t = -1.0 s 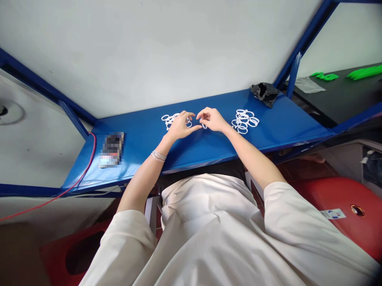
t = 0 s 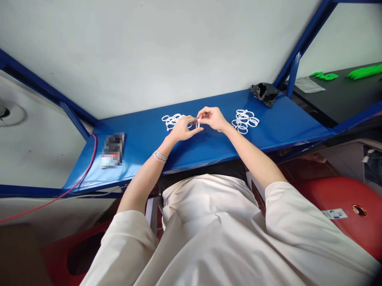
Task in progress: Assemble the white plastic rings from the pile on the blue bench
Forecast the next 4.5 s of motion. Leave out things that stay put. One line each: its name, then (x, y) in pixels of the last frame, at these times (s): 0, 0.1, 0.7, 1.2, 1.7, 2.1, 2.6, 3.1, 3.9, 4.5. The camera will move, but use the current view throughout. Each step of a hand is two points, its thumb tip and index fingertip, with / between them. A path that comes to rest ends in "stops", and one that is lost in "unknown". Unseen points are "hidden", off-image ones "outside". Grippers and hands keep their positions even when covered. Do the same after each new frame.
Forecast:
left hand: (205, 129)/(198, 126) (205, 129)/(199, 125) (203, 127)/(199, 122) (202, 127)/(199, 122) (202, 127)/(198, 122) (202, 128)/(198, 122) (202, 127)/(198, 122) (202, 128)/(197, 122) (201, 126)/(193, 123) (183, 119)/(177, 111)
right hand: (197, 122)/(198, 119) (197, 122)/(197, 119) (196, 121)/(198, 118) (196, 121)/(198, 119) (195, 121)/(198, 119) (196, 121)/(198, 119) (196, 121)/(198, 119) (195, 121)/(199, 120) (196, 120)/(198, 118) (226, 129)/(230, 128)

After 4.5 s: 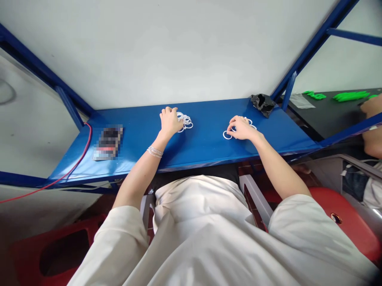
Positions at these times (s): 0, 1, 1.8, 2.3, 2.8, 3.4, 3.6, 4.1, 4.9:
white plastic ring: (227, 135) (189, 114) (189, 122) stops
left hand: (184, 118)/(180, 110) (194, 112)/(189, 117) (194, 120)/(183, 125) stops
right hand: (225, 133)/(228, 133) (186, 112)/(192, 116) (184, 125)/(196, 124) (181, 124)/(197, 124) stops

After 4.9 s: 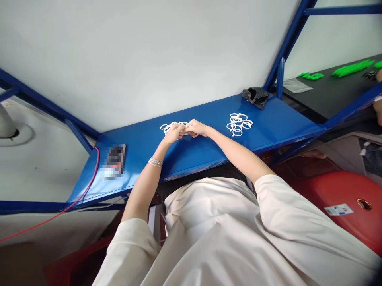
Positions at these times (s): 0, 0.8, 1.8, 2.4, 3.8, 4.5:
white plastic ring: (185, 129) (185, 129) (181, 118) (182, 120) (183, 124) (184, 124)
left hand: (188, 127)/(178, 132) (189, 126)/(178, 132) (182, 113)/(181, 124) (184, 116)/(181, 122) (186, 121)/(182, 130) (187, 124)/(182, 131)
right hand: (176, 134)/(191, 130) (177, 134)/(190, 130) (178, 124)/(181, 117) (181, 126)/(181, 122) (183, 123)/(189, 129) (183, 124)/(189, 130)

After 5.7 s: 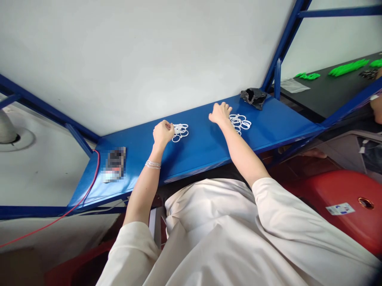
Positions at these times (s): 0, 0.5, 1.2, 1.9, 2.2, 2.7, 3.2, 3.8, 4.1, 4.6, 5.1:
left hand: (172, 125)/(169, 128) (169, 127)/(168, 126) (187, 127)/(185, 128) (187, 122)/(182, 124) (187, 122)/(184, 126) (188, 124)/(185, 132) (188, 125)/(186, 132) (190, 127)/(183, 135) (189, 126)/(185, 134) (183, 122)/(178, 122) (187, 125)/(185, 127)
right hand: (207, 114)/(213, 109) (213, 117)/(214, 113) (189, 124)/(182, 120) (184, 123)/(184, 123) (181, 121)/(184, 123) (187, 127)/(190, 131) (183, 125)/(188, 132) (184, 128)/(186, 135) (184, 125)/(187, 133) (182, 119)/(192, 126) (184, 119)/(190, 126)

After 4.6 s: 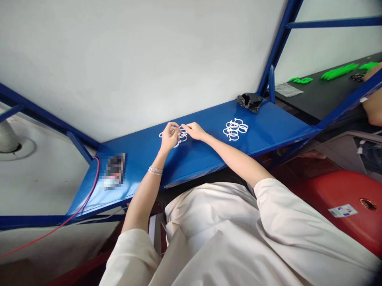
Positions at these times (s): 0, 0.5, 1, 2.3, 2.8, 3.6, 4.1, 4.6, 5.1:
left hand: (182, 127)/(177, 127) (186, 130)/(183, 132) (184, 128)/(181, 134) (188, 130)/(182, 139) (188, 131)/(185, 140) (182, 125)/(183, 129) (185, 128)/(182, 131) (184, 127)/(182, 133) (185, 126)/(182, 135)
right hand: (180, 124)/(190, 131) (182, 124)/(189, 131) (180, 123)/(187, 132) (180, 126)/(184, 138) (179, 126)/(186, 138) (177, 129)/(180, 133) (181, 129)/(186, 133) (182, 125)/(188, 131) (181, 128)/(185, 133)

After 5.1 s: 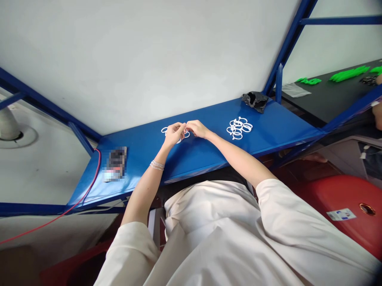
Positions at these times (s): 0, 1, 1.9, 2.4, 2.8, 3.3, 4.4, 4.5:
left hand: (188, 122)/(185, 131) (189, 125)/(186, 126) (188, 130)/(186, 131) (189, 126)/(184, 132) (180, 118)/(181, 118) (173, 117)/(182, 112) (174, 118)/(183, 114) (174, 118)/(184, 116)
right hand: (185, 124)/(189, 130) (185, 124)/(189, 131) (185, 128)/(189, 134) (185, 125)/(187, 133) (180, 133)/(181, 127) (175, 132)/(172, 128) (177, 133)/(168, 127) (177, 134)/(168, 127)

